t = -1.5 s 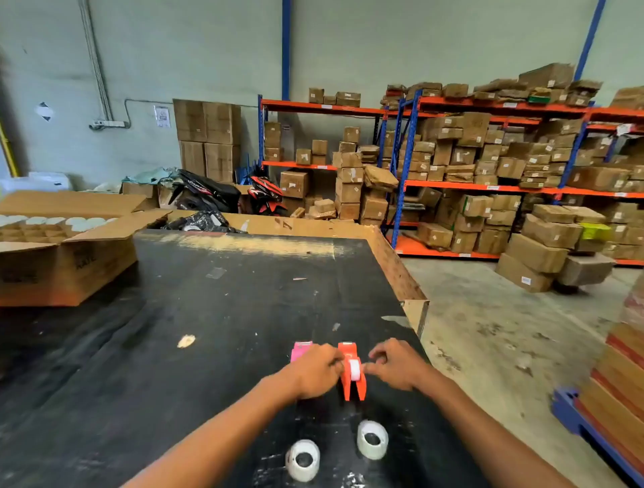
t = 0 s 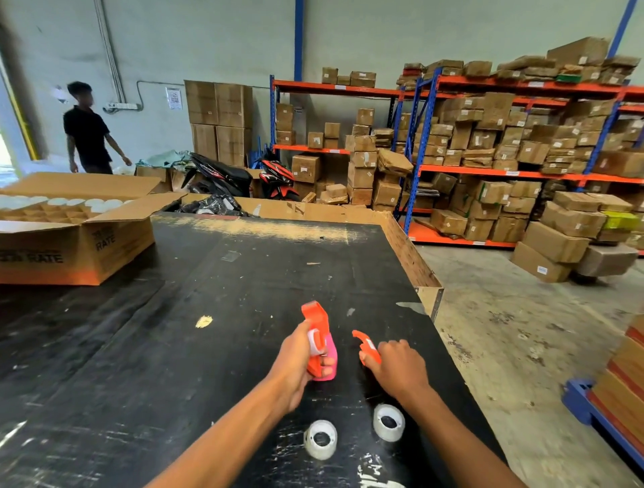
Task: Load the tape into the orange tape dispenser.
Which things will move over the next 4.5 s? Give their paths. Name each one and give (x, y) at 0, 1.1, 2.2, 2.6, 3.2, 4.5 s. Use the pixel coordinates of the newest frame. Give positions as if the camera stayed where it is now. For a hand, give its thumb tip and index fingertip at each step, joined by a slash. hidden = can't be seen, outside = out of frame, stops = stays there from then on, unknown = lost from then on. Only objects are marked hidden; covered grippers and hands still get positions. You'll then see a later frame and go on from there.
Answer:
orange tape dispenser body: (316, 337) (347, 356) (311, 347) (311, 346) (314, 346) (300, 351)
orange dispenser side cover: (366, 347) (376, 356) (367, 350) (344, 338) (333, 344) (311, 358)
clear tape roll: (388, 422) (386, 417) (320, 353) (319, 353) (319, 354) (302, 361)
empty white tape core: (316, 342) hidden (446, 442) stops
left hand: (321, 321)/(332, 337) (352, 346)/(355, 343) (316, 337)/(320, 339) (312, 335)/(323, 339) (313, 332)/(326, 331) (297, 335)/(308, 330)
right hand: (364, 348)/(382, 357) (374, 429)/(375, 383) (363, 352)/(364, 350) (343, 340)/(340, 327) (330, 352)/(328, 330) (317, 340)/(309, 328)

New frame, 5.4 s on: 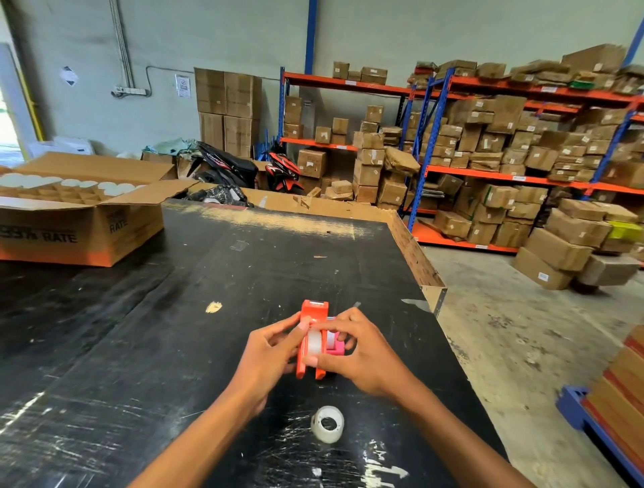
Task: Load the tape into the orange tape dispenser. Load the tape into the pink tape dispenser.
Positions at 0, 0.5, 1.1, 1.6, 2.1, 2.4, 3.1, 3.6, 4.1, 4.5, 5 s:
orange tape dispenser body: (311, 337) (316, 343) (328, 354) (337, 360) (397, 330) (412, 338) (376, 346) stops
orange dispenser side cover: (322, 345) (324, 360) (335, 365) (338, 370) (391, 338) (404, 348) (390, 361) stops
clear tape roll: (314, 344) (315, 357) (324, 372) (323, 378) (378, 340) (391, 346) (387, 347) stops
empty white tape core: hidden hidden hidden hidden hidden (329, 338) (329, 338) (328, 335) (340, 328) (346, 354) (377, 417)
small plastic tape spindle: hidden hidden hidden hidden hidden hidden hidden hidden (338, 330) (340, 355) (330, 372)
left hand: (309, 324)/(312, 313) (312, 328)/(317, 319) (337, 350)/(336, 333) (336, 364)/(337, 332) (375, 322)/(366, 326) (385, 335)/(394, 348) (331, 359)/(314, 320) (331, 360)/(327, 340) (317, 351)/(311, 321) (335, 350)/(350, 366) (328, 366)/(336, 368)
right hand: (307, 359)/(308, 324) (312, 342)/(317, 339) (330, 314)/(333, 318) (335, 320)/(338, 324) (388, 317)/(374, 327) (393, 333)/(390, 355) (349, 317)/(351, 334) (326, 332)/(335, 336) (336, 326)/(346, 336) (344, 358)/(353, 364) (377, 427)/(389, 430)

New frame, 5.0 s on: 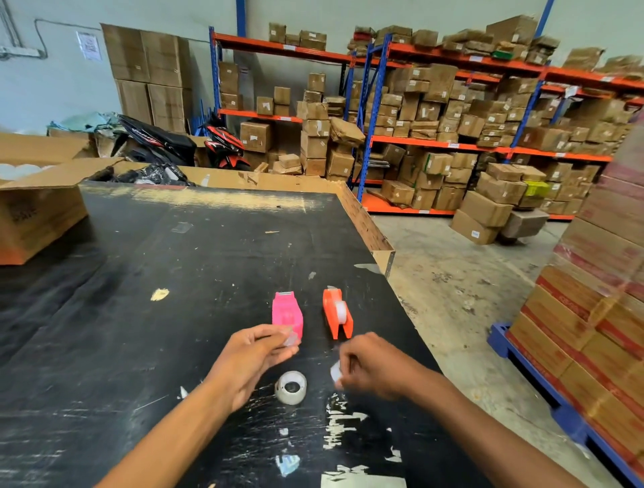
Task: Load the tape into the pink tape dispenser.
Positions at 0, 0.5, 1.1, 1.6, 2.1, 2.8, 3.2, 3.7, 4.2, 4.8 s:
clear tape roll: (291, 387) (291, 385) (273, 345) (286, 335) (279, 332) (281, 324) (283, 317) (292, 298) (288, 312) (288, 312)
empty white tape core: (337, 372) (342, 383) (347, 396) stops
small plastic tape spindle: (290, 339) (263, 356) (261, 352) (270, 342) (270, 333) (273, 325) (275, 319) hidden hidden hidden
left hand: (287, 334)/(295, 334) (259, 355)/(265, 350) (259, 346)/(265, 341) (266, 339)/(267, 331) (265, 334)/(270, 328) (273, 322)/(281, 321) (277, 316)/(283, 315) (274, 312)/(271, 302) (273, 311)/(278, 306) (270, 317)/(282, 307)
right hand: (338, 381)/(348, 381) (279, 398)/(282, 357) (271, 358)/(270, 334) (282, 344)/(282, 322) (273, 346)/(277, 316) (277, 337)/(277, 312) (278, 328)/(280, 300) (288, 306)/(288, 289) (286, 314)/(285, 308) (285, 318)/(286, 308)

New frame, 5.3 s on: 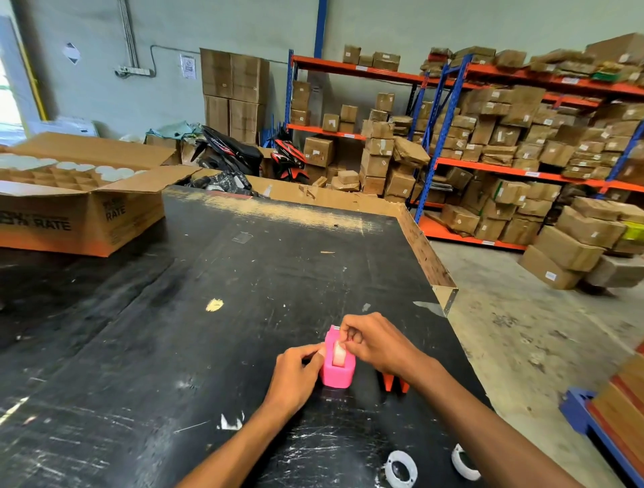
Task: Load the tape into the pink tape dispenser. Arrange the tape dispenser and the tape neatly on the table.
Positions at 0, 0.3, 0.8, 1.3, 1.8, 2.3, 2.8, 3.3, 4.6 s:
clear tape roll: (339, 353) (339, 354) (342, 350) (342, 353) (342, 355) (351, 350) stops
empty white tape core: (465, 463) (465, 463) (465, 463) (465, 463) (465, 463) (465, 463) (465, 463) (464, 467) (304, 363)
empty white tape core: (401, 470) (401, 470) (401, 470) (401, 470) (401, 470) (401, 470) (401, 470) (397, 462) (274, 359)
left hand: (323, 349)/(333, 341) (324, 350)/(335, 342) (344, 348)/(340, 338) (345, 351)/(336, 338) (344, 349)/(334, 337) (353, 344)/(341, 335) (352, 342)/(344, 330) outside/(415, 451) (278, 366)/(282, 342)
right hand: (346, 344)/(343, 342) (344, 340)/(339, 341) (354, 331)/(340, 316) (352, 325)/(342, 317) (350, 330)/(340, 326) (356, 318)/(350, 318) (409, 336)/(409, 341) (456, 486)/(460, 454) (296, 373)/(302, 350)

